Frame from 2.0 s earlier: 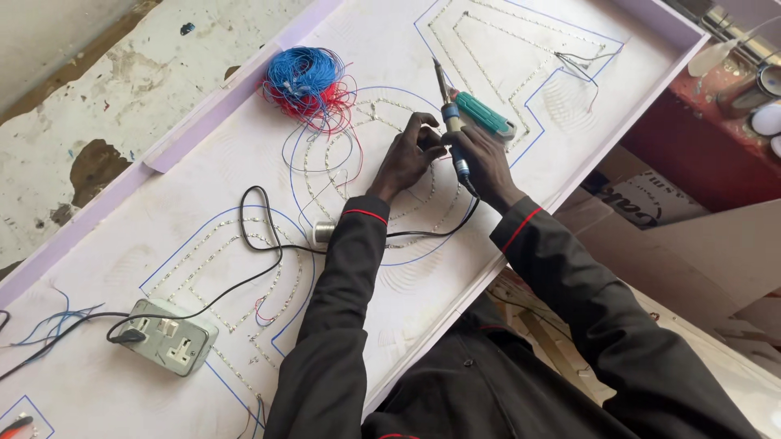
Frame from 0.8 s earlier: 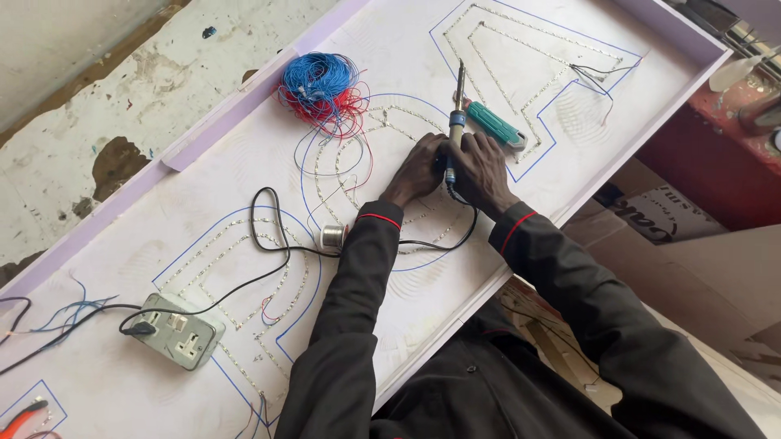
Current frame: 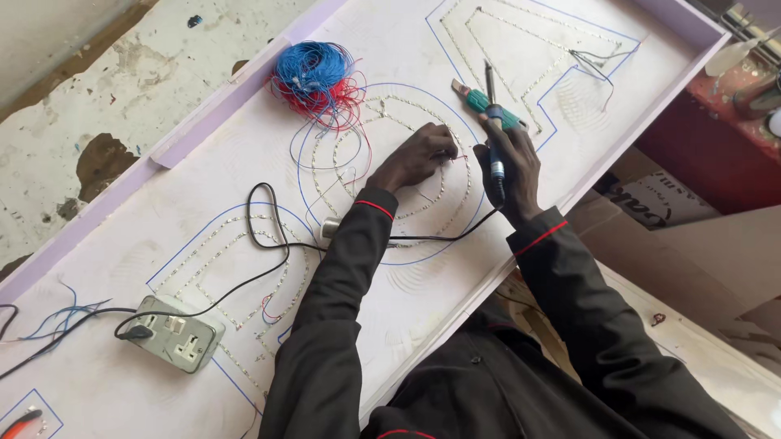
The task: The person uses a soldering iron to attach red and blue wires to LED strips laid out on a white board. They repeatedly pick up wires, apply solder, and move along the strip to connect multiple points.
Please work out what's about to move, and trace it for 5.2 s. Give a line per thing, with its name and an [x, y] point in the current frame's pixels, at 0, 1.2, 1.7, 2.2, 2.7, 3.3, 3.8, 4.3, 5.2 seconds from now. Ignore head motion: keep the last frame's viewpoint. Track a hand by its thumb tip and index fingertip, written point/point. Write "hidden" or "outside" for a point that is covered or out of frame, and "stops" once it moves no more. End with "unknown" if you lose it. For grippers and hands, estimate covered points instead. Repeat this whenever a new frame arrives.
blue-handled soldering iron: [494, 128] [490, 192] stops
left hand: [452, 160]/[453, 159] [441, 156]/[441, 160] stops
right hand: [477, 143]/[477, 119] [492, 193]/[489, 193] stops

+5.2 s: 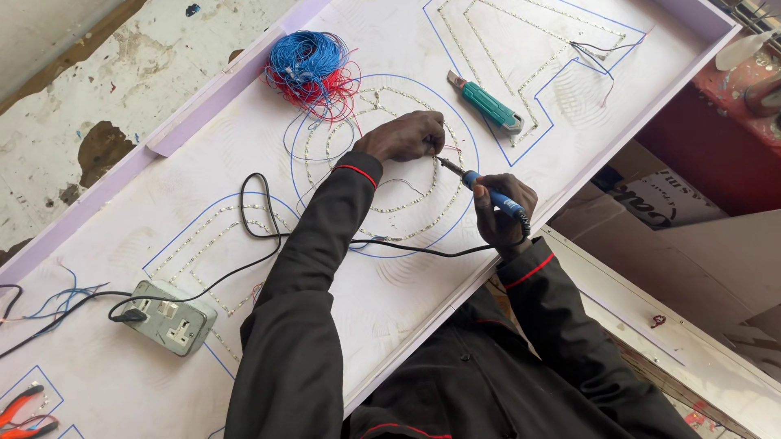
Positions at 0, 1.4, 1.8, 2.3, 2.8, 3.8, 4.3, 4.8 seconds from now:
blue-handled soldering iron: [478, 184] [482, 186] [482, 184] [489, 181] [488, 160] [408, 142] [367, 123] [356, 95]
coil of blue wire: [305, 57] [305, 57] [305, 57] [305, 57] [305, 57] [305, 57] [305, 57] [312, 84]
left hand: [436, 147]/[439, 154] [434, 152]/[437, 154] [434, 152]/[436, 155] [433, 153]/[435, 155] [434, 153]/[440, 142] [351, 123]/[350, 116] [305, 113]/[308, 108] [284, 86]/[282, 88]
right hand: [480, 186]/[479, 182] [486, 186]/[485, 183] [484, 184]/[485, 181] [493, 180]/[492, 177] [488, 177]/[492, 165] [402, 171]/[393, 155] [363, 149]/[356, 141] [356, 120]/[343, 120]

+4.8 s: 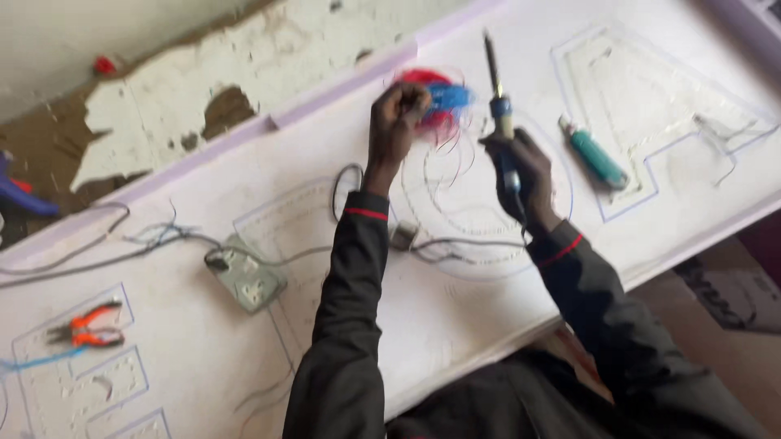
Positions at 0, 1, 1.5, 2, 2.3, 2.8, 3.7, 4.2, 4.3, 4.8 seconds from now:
blue-handled soldering iron: [503, 118] [505, 104] [533, 106] [599, 94] [625, 95] [647, 100] [655, 91] [611, 115] [586, 131] [591, 150]
coil of blue wire: [447, 98] [478, 157] [497, 161] [537, 162] [553, 159] [566, 170] [523, 119] [494, 137] [492, 161] [510, 170]
left hand: [428, 94]/[426, 95] [460, 100]/[460, 102] [503, 127]/[506, 118] [504, 120]/[511, 116] [519, 154]/[522, 146] [511, 133]/[510, 132] [518, 135]/[520, 117] [484, 152]/[495, 149] [471, 158]/[481, 156] [532, 164]/[534, 154]
right hand: [493, 140]/[482, 137] [477, 146]/[494, 126] [505, 160]/[530, 131] [557, 149]/[603, 119] [584, 145]/[629, 115] [600, 150]/[652, 122] [598, 128]/[638, 122] [569, 148]/[593, 147] [558, 152]/[576, 153] [556, 172]/[577, 163]

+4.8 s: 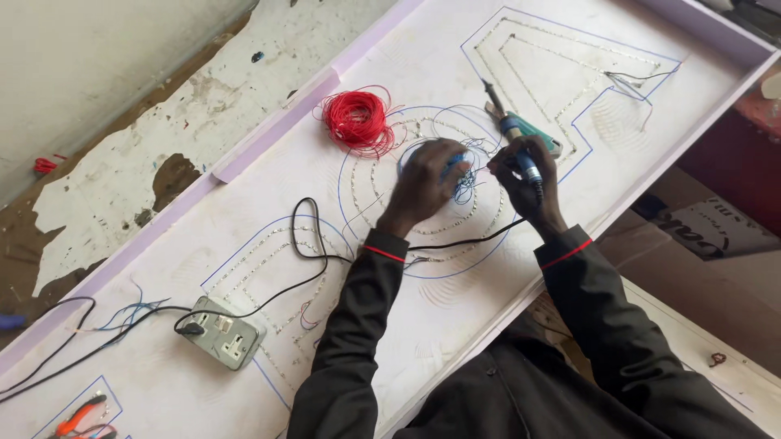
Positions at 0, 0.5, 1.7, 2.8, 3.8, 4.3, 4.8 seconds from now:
blue-handled soldering iron: [514, 135] [533, 127] [514, 115] [509, 126] [504, 119] [556, 101] [502, 113]
coil of blue wire: [449, 172] [426, 164] [429, 165] [432, 173] [423, 168] [401, 158] [324, 155]
green utility knife: [530, 133] [530, 133] [501, 150] [494, 163] [493, 157] [527, 130] [469, 146]
left hand: [465, 162]/[464, 152] [475, 170]/[477, 167] [440, 131]/[439, 132] [446, 147]/[451, 131] [439, 138]/[441, 138] [400, 123]/[399, 123] [352, 105]/[353, 112]
right hand: [490, 163]/[506, 151] [512, 153]/[525, 143] [495, 163]/[509, 135] [493, 171]/[506, 142] [494, 164]/[499, 136] [530, 141]/[539, 119] [486, 149]/[495, 128]

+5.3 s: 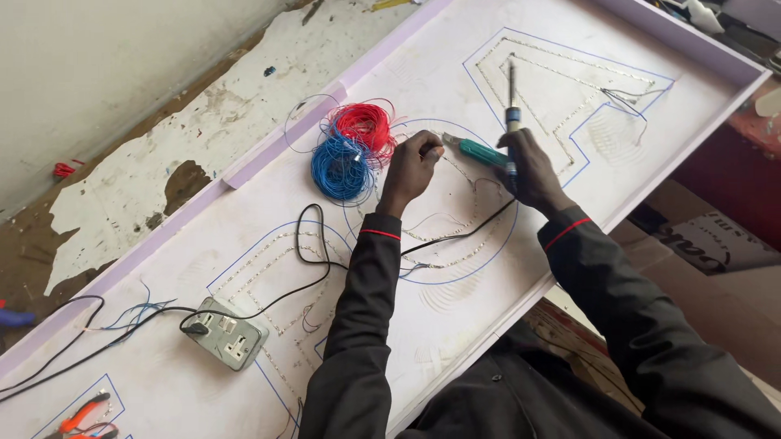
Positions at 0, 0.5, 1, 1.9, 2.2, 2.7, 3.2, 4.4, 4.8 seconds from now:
blue-handled soldering iron: [512, 124] [517, 125] [488, 143] [501, 145] [506, 143] [534, 136] [547, 170] [550, 215] [549, 214]
green utility knife: [481, 151] [505, 130] [528, 139] stops
short blue wire piece: [439, 154] [453, 164] hidden hidden hidden hidden [496, 179] [498, 185] [498, 186]
left hand: [440, 149]/[440, 147] [452, 167]/[456, 165] [453, 167]/[458, 164] [486, 177]/[490, 174] [483, 180]/[488, 179] [478, 164]/[482, 165] [489, 175]/[497, 174] [493, 183]/[497, 184] [494, 183]/[498, 184]
right hand: [494, 166]/[504, 142] [511, 154]/[509, 146] [482, 165]/[481, 161] [485, 176]/[495, 164] [488, 182]/[497, 167] [525, 157]/[526, 160] [524, 183]/[531, 168] [552, 219]/[545, 219] [549, 216]/[543, 215]

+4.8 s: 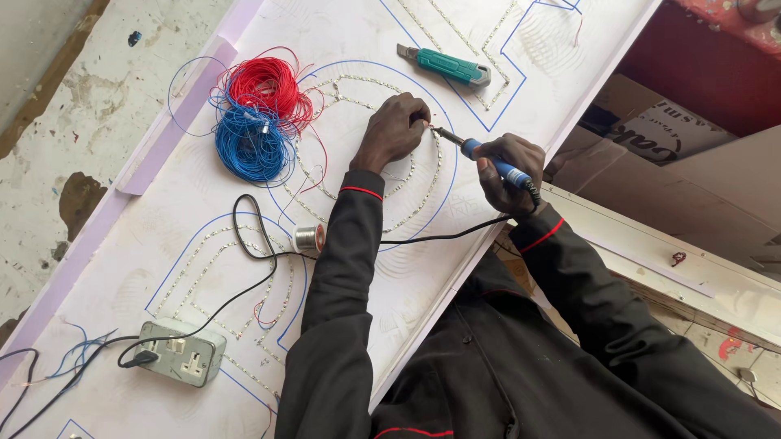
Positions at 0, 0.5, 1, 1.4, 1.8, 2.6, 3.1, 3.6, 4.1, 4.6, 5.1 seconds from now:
blue-handled soldering iron: [481, 155] [483, 153] [483, 152] [481, 152] [491, 148] [478, 136] [475, 135] [474, 138] [476, 132] [479, 125] [472, 110]
left hand: [424, 123]/[429, 124] [424, 124]/[428, 124] [424, 125]/[430, 124] [424, 125]/[429, 124] [424, 126]/[429, 125] [424, 126]/[427, 124] [424, 127]/[426, 124] [424, 121]/[426, 118] [416, 135]/[424, 115] [403, 152]/[413, 152] [407, 132]/[410, 134]
right hand: [480, 158]/[476, 156] [484, 157]/[479, 153] [485, 154]/[478, 153] [485, 155]/[478, 152] [495, 151]/[487, 146] [482, 143]/[478, 133] [474, 145]/[474, 135] [476, 139]/[473, 129] [476, 143]/[475, 132] [471, 142]/[472, 127] [455, 137]/[454, 116]

